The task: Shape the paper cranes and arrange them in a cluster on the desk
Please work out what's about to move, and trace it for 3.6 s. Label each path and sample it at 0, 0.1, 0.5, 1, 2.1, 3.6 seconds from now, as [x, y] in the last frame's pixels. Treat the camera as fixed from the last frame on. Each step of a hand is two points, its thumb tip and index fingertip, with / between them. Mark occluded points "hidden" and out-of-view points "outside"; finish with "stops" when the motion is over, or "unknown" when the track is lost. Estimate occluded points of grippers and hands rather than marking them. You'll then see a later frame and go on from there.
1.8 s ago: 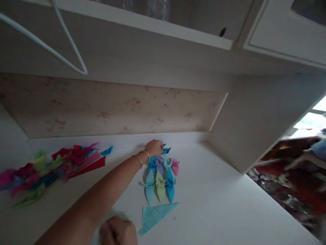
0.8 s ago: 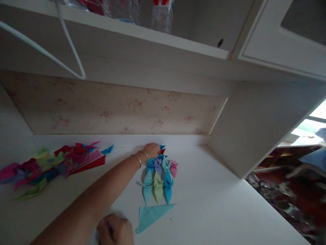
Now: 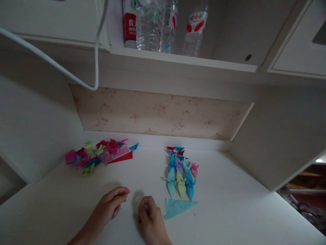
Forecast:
magenta paper crane: hidden hidden hidden hidden [107, 155] [128, 218]
left hand: [129, 194]/[130, 194] [121, 198]/[123, 197] [119, 205]/[121, 204] [114, 207]/[116, 206] [118, 202]/[119, 203] [122, 212]/[126, 207]
right hand: [139, 205]/[139, 209] [140, 204]/[140, 209] [134, 188]/[137, 187] [118, 157]/[115, 158] [113, 156]/[110, 153] [143, 206]/[144, 200]

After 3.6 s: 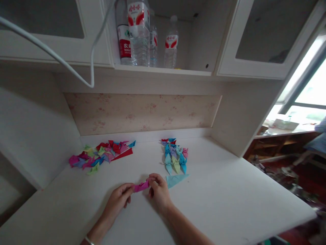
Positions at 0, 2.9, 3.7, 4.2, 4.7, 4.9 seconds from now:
magenta paper crane: [141, 186] [178, 139] stops
left hand: [135, 187]/[136, 186] [176, 137]/[176, 141] [130, 191]/[134, 192] [126, 191]/[130, 191] [130, 190]/[134, 191] [130, 192]/[135, 192]
right hand: [150, 180]/[150, 177] [151, 194]/[144, 191] [149, 189]/[145, 191] [134, 169]/[131, 169] [120, 160]/[118, 156] [123, 160]/[120, 160]

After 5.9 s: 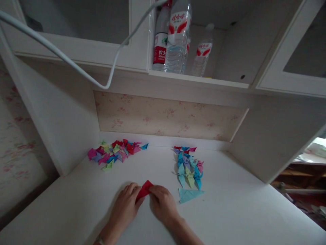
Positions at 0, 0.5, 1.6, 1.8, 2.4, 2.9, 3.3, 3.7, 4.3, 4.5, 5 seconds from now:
red folded paper triangle: [145, 189] [146, 181] [151, 191] [149, 196] [149, 195] [156, 193] [160, 193] [193, 189] [191, 194] stops
left hand: [142, 194]/[145, 189] [141, 187]/[143, 187] [146, 189]/[145, 192] [143, 191]/[145, 187] [146, 190]/[146, 186] [146, 188]/[148, 194] [154, 198]/[151, 209] [157, 204]/[157, 209] [157, 204]/[157, 209] [156, 204]/[157, 210] [153, 197]/[154, 203]
right hand: [155, 193]/[148, 189] [159, 198]/[157, 197] [161, 192]/[156, 198] [159, 197]/[157, 195] [160, 198]/[160, 192] [164, 198]/[164, 191] [174, 189]/[178, 182] [204, 185]/[208, 182] [203, 190]/[205, 185] [204, 189]/[207, 186] [201, 191]/[201, 190]

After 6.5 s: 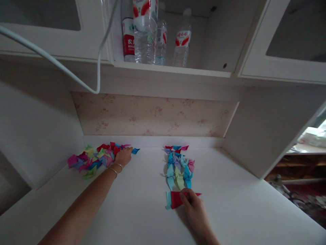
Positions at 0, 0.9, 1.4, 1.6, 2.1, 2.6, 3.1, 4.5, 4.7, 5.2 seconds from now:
blue paper crane: [135, 151] [167, 147] [187, 150] [187, 150] [186, 152] stops
light green paper crane: [91, 172] [91, 172] [91, 172] [91, 172] [91, 172] [91, 172] [91, 172] [99, 169] [116, 170] [132, 187]
left hand: [128, 153]/[132, 151] [162, 147]/[163, 146] [183, 149]/[184, 148] [184, 149]/[184, 148] [183, 150]/[183, 150] [177, 146]/[178, 147] [131, 184]/[133, 187] unknown
right hand: [181, 192]/[180, 196] [179, 195]/[178, 199] [178, 192]/[177, 198] [178, 193]/[177, 198] [178, 193]/[176, 199] [178, 194]/[176, 198] [175, 203]/[174, 205] [95, 177]/[94, 178] [115, 175]/[115, 170] [136, 189]/[135, 189]

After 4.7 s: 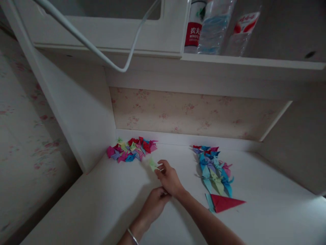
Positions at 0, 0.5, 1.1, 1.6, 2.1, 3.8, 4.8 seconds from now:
light green paper crane: [153, 165] [173, 185] [173, 187] [173, 186] [175, 188] hidden [220, 159]
left hand: [172, 195]/[175, 197] [173, 188]/[172, 189] [170, 188]/[170, 190] [170, 186]/[170, 189] [171, 188]/[171, 188] [171, 187]/[170, 191] [172, 187]/[172, 190]
right hand: [158, 170]/[156, 165] [182, 187]/[178, 187] [183, 186]/[181, 180] [181, 187]/[180, 195] [183, 184]/[180, 188] unknown

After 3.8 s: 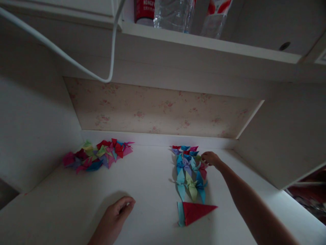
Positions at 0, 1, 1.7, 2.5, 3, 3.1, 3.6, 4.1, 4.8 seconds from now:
red paper crane: [119, 150] [119, 150] [119, 150] [119, 150] [119, 150] [121, 148] [139, 186] [149, 217] [145, 225]
left hand: [134, 202]/[135, 205] [134, 203]/[137, 206] [133, 214]/[137, 214] [123, 173]/[126, 173] [119, 155]/[121, 157] [119, 154]/[121, 154] [136, 191]/[133, 187] [144, 222]/[144, 217] [141, 221]/[143, 221]

